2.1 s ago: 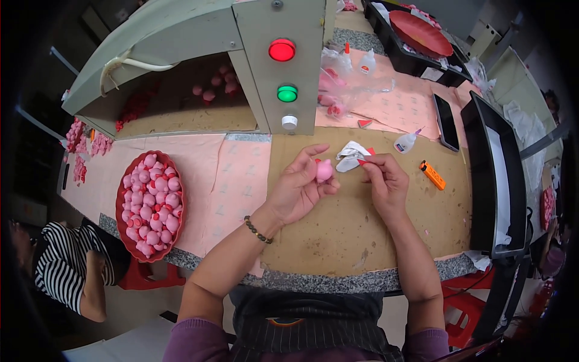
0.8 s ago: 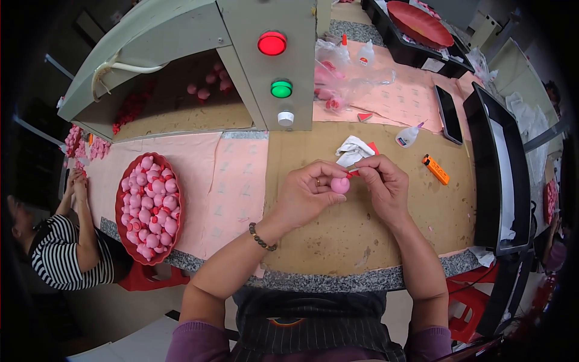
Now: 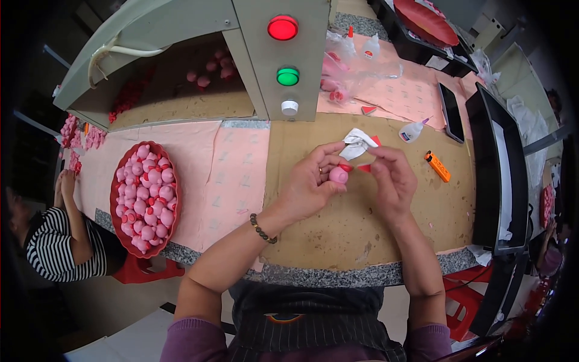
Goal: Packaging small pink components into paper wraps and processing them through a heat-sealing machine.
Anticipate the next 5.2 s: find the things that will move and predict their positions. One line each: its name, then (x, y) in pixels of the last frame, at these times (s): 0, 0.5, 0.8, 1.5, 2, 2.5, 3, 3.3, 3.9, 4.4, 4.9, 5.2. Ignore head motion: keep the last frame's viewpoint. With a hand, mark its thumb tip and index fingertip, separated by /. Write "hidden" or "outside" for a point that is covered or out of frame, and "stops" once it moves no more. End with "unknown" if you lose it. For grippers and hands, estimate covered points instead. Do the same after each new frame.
pink toy figure with red cap: (339, 175) (338, 176) (338, 173) (333, 160) hidden hidden hidden hidden hidden hidden hidden hidden
pink toy figure with red cap: (204, 81) (204, 81) (204, 81) (204, 81) (204, 81) (236, 109) (292, 159) (336, 161) (335, 164) (339, 168) (341, 173) (341, 177)
small red triangular scraper: (365, 168) (341, 184) (366, 160) (376, 156) (369, 145) (360, 153) (355, 159) (353, 163) (355, 166) (358, 167) (360, 174) (360, 181)
left hand: (341, 187)/(345, 147) (341, 187)/(344, 146) (342, 185)/(339, 138) (338, 168)/(342, 142) (139, 164)/(146, 154) (208, 84)/(211, 73) (295, 174)/(295, 147) (338, 176)/(339, 149) (336, 175)/(342, 153) (339, 179)/(345, 156) (338, 182)/(344, 166) (335, 182)/(344, 172)
right hand: (370, 165)/(366, 153) (349, 177)/(345, 171) (375, 153)/(372, 147) (383, 149)/(379, 143) (373, 147)/(371, 141) (362, 156)/(364, 157) (354, 161)/(355, 159) (350, 166)/(352, 161) (352, 167)/(350, 158) (353, 169)/(350, 163) (351, 177)/(351, 165) (346, 185)/(348, 171)

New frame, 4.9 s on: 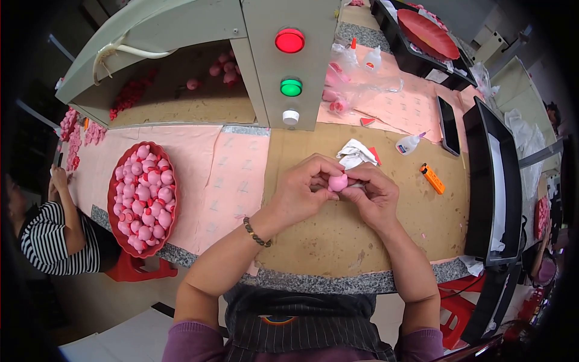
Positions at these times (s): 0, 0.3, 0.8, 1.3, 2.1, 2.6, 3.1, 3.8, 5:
pink toy figure with red cap: (337, 183) (337, 187) (340, 180) (338, 189) (339, 193) (341, 192) (341, 199) (330, 185) (338, 197)
small red triangular scraper: (356, 185) (355, 191) (353, 193) (352, 195) (350, 199) hidden hidden hidden hidden
left hand: (334, 191)/(340, 176) (331, 191)/(340, 182) (336, 186)/(341, 159) (337, 195)/(339, 151) (339, 200)/(346, 158) (339, 205)/(339, 153) (337, 213)/(343, 163) (336, 195)/(336, 179) (345, 201)/(334, 185)
right hand: (346, 187)/(347, 175) (342, 194)/(344, 181) (344, 194)/(347, 184) (331, 201)/(338, 176) (337, 199)/(340, 186) (340, 207)/(337, 180) (334, 215)/(336, 193) (338, 198)/(341, 179) (331, 209)/(339, 184)

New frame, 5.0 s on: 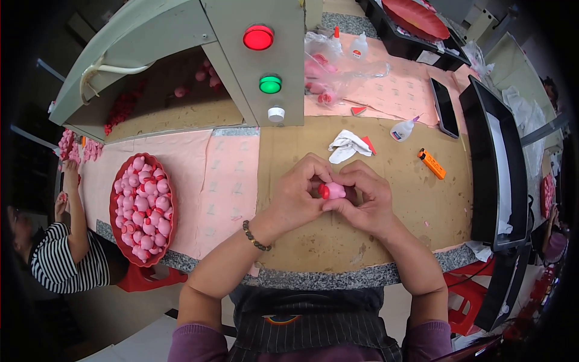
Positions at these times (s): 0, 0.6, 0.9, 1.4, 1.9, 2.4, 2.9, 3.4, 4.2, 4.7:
pink toy figure with red cap: (332, 191) (334, 194) (333, 190) (323, 180) (331, 177) (324, 176) (330, 178) (316, 169) (318, 168) (315, 163)
glue bottle with purple nozzle: (403, 130) (403, 130) (403, 130) (403, 130) (403, 130) (403, 130) (398, 142) (380, 171) (382, 180) (388, 169)
left hand: (341, 194)/(328, 179) (341, 199)/(327, 187) (340, 197)/(328, 184) (334, 192)/(330, 168) (336, 190)/(338, 160) (334, 192)/(334, 162) (337, 196)/(335, 168) (327, 184)/(324, 160) (325, 182)/(331, 148) (323, 177)/(319, 141)
right hand: (327, 204)/(332, 178) (329, 202)/(335, 180) (329, 203)/(335, 177) (340, 187)/(334, 166) (349, 179)/(349, 170) (404, 138)/(419, 121) (400, 145)/(400, 133) (364, 183)/(369, 164) (363, 188)/(373, 173) (373, 177)/(380, 162)

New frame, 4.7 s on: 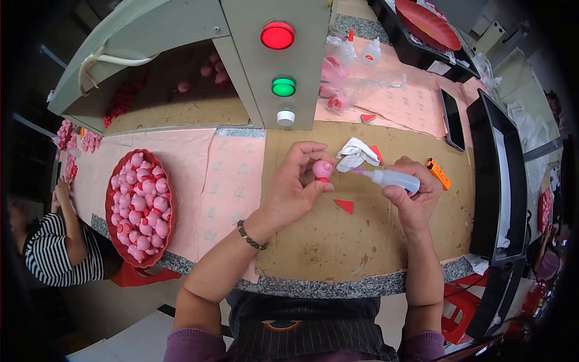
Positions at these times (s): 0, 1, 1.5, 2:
pink toy figure with red cap: (322, 170) (345, 193) (347, 199) (340, 184)
glue bottle with purple nozzle: (395, 181) (371, 202) (371, 204) (375, 194)
left hand: (330, 185)/(328, 148) (341, 205)/(338, 189) (346, 210)/(341, 196) (341, 197)/(341, 180)
right hand: (382, 189)/(389, 174) (338, 210)/(343, 178) (337, 211)/(344, 186) (344, 201)/(345, 180)

